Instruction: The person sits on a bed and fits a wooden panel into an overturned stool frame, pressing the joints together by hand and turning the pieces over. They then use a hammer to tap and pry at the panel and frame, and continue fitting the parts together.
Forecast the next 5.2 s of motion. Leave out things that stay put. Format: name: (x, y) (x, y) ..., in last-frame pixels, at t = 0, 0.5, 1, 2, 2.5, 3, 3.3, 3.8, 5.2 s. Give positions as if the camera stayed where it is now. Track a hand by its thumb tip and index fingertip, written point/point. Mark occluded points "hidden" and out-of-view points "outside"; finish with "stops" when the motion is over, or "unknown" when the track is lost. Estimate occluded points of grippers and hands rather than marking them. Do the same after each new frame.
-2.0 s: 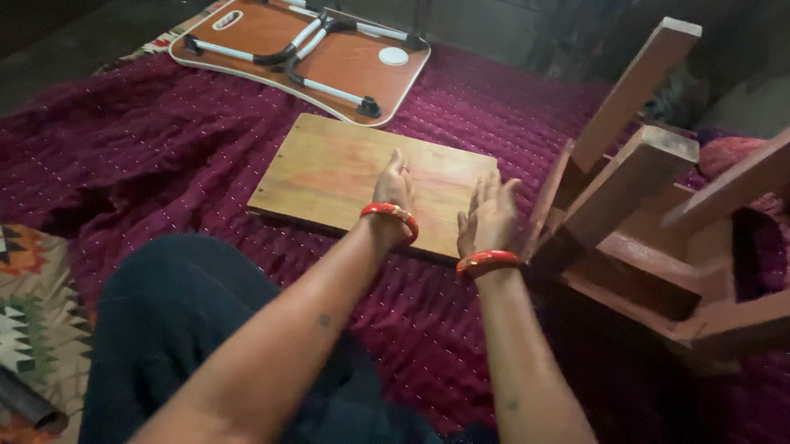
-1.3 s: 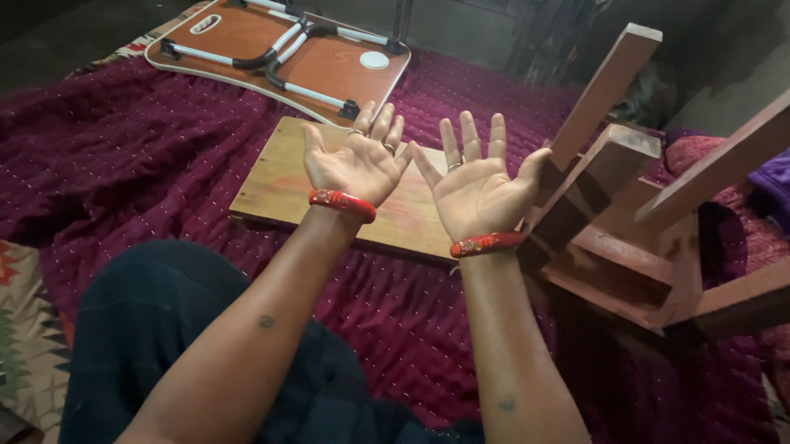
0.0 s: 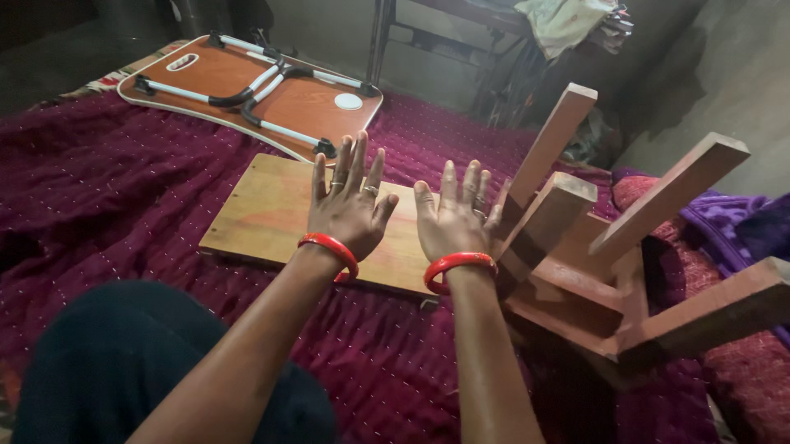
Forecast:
low yellowish wooden plank seat: (323, 224) (323, 224) (323, 224) (323, 224) (323, 224) (323, 224) (323, 224) (323, 224) (325, 200)
left hand: (394, 195)/(377, 148) (391, 195)/(379, 150) (391, 192)/(376, 152) (396, 191)/(381, 154) (399, 192)/(385, 153) (428, 204)/(440, 194) (421, 202)/(436, 188) (413, 241)/(409, 216) (340, 200)/(355, 190)
right hand: (420, 185)/(455, 162) (446, 170)/(484, 148) (438, 181)/(476, 160) (426, 182)/(461, 162) (422, 180)/(455, 159) (428, 174)/(437, 160) (461, 156)/(454, 144) (472, 189)/(468, 176) (433, 227)/(422, 209)

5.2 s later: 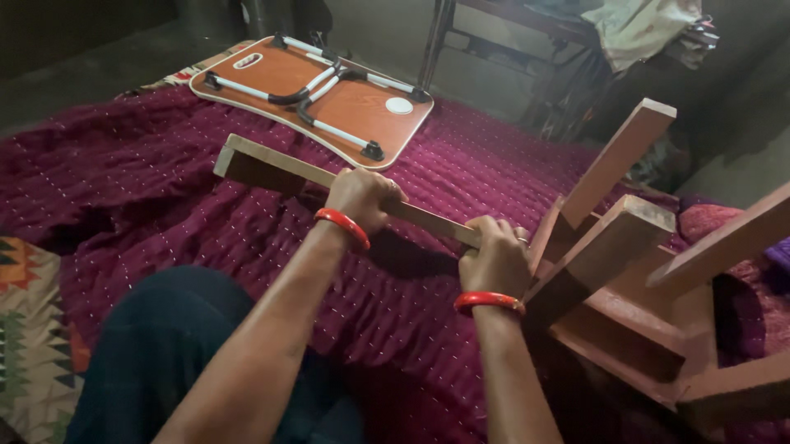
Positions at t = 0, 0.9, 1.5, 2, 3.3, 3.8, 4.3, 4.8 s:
low yellowish wooden plank seat: (377, 212) (357, 192) (368, 201) (396, 191) (392, 192) (384, 197) (381, 196) (378, 185)
left hand: (387, 211)/(402, 202) (408, 194)/(422, 165) (445, 212)/(465, 165) (420, 207)/(434, 189) (401, 187)/(443, 148) (404, 218)/(439, 150) (378, 200)/(430, 150) (424, 217)/(427, 143)
right hand: (480, 244)/(470, 225) (467, 234)/(476, 175) (464, 215)/(471, 173) (463, 233)/(484, 195) (491, 179)/(488, 170) (492, 181)/(485, 168) (493, 191)/(484, 166) (494, 190)/(489, 173)

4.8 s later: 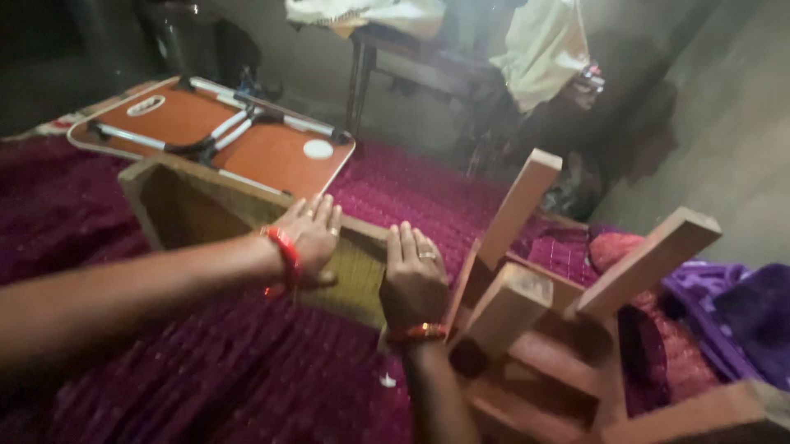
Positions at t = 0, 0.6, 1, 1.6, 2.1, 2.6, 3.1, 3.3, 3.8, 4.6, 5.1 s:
low yellowish wooden plank seat: (269, 253) (285, 220) (281, 224) (275, 217) (276, 225) (291, 227) (289, 235) (299, 242) (283, 233) (288, 244) (286, 242)
left hand: (337, 273)/(337, 197) (371, 271)/(416, 216) (363, 260)/(407, 205) (358, 249)/(392, 192) (333, 223)/(341, 169) (333, 234)/(341, 179) (363, 260)/(396, 203) (356, 264)/(392, 208) (424, 243)/(432, 220) (407, 237)/(417, 236) (397, 229)/(404, 225)
right hand: (403, 242)/(399, 225) (419, 254)/(429, 220) (422, 247)/(423, 231) (381, 228)/(419, 195) (385, 242)/(414, 194) (382, 254)/(416, 203) (405, 230)/(413, 213) (423, 233)/(424, 204) (440, 235)/(473, 201) (439, 247)/(447, 237) (425, 239)/(430, 230)

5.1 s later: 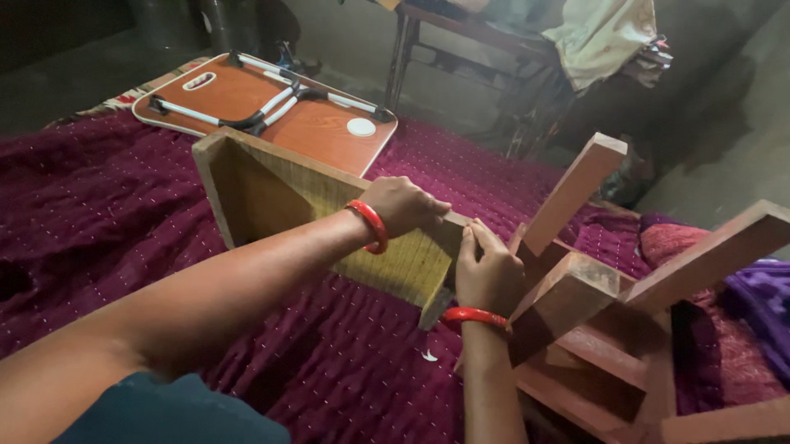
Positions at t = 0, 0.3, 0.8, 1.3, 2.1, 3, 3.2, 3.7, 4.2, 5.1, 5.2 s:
left hand: (439, 214)/(446, 211) (417, 210)/(424, 202) (418, 223)/(406, 214) (463, 252)/(469, 239) (453, 255)/(451, 240) (461, 252)/(468, 236) (459, 252)/(473, 235) (459, 249)/(473, 237) (452, 250)/(456, 245) (446, 261)/(471, 237) (437, 262)/(470, 236)
right hand: (471, 227)/(475, 219) (469, 230)/(468, 224) (460, 249)/(488, 241) (451, 281)/(475, 252) (448, 277)/(476, 254) (458, 275)/(457, 262) (464, 281)/(463, 261) (455, 281)/(459, 273) (462, 280)/(460, 261) (452, 274)/(453, 260) (452, 279)/(459, 256)

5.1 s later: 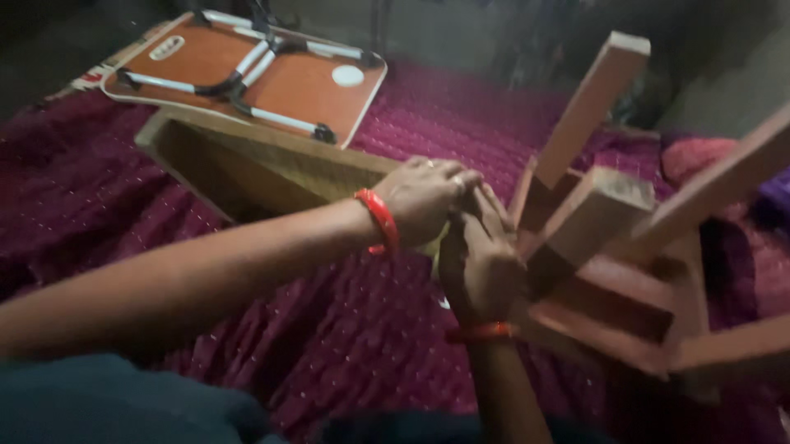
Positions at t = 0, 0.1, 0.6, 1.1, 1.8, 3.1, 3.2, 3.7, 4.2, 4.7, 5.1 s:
low yellowish wooden plank seat: (315, 187) (317, 188) (318, 189) (319, 191) (304, 197) (314, 204) (307, 202) (315, 189) (298, 164) (246, 154) (249, 154)
left hand: (450, 203)/(477, 172) (440, 205)/(475, 171) (375, 189)/(419, 159) (346, 221)/(387, 159) (372, 257)/(380, 158) (234, 165)/(242, 137) (226, 166)/(238, 135) (250, 160)/(246, 141) (235, 103)/(253, 90) (255, 119)/(266, 93) (250, 134)/(273, 106)
right hand: (457, 215)/(457, 200) (457, 221)/(463, 194) (456, 226)/(474, 187) (461, 220)/(469, 194) (444, 197)/(444, 195) (381, 212)/(395, 189) (381, 209)/(394, 183) (402, 198)/(405, 179) (425, 198)/(424, 172) (314, 180)/(321, 136) (307, 176)/(320, 136)

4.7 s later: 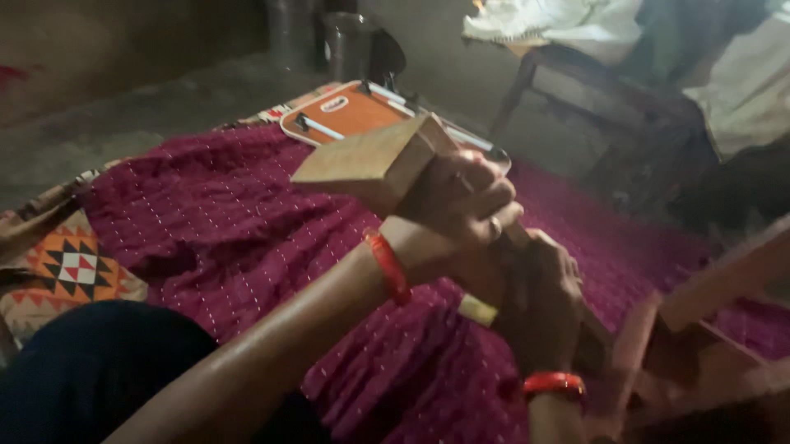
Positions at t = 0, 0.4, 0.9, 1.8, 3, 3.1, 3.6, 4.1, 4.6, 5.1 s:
low yellowish wooden plank seat: (454, 241) (470, 247) (516, 241) (521, 263) (533, 271) (538, 273) (540, 271) (528, 265) (527, 272) (530, 285)
left hand: (489, 223)/(508, 207) (509, 245)/(538, 231) (552, 202)/(570, 169) (483, 188)/(508, 129) (466, 184)/(498, 139) (486, 193)/(515, 146) (508, 196)/(515, 162) (511, 197)/(525, 175) (540, 228)/(528, 176) (544, 268)/(517, 197)
right hand: (492, 272)/(514, 240) (490, 269)/(517, 241) (563, 266)/(583, 243) (537, 233)/(633, 150) (688, 235)/(691, 207) (667, 237)/(665, 203) (639, 233)/(666, 209) (637, 241)/(666, 213) (638, 268)/(708, 229) (754, 244)/(712, 254)

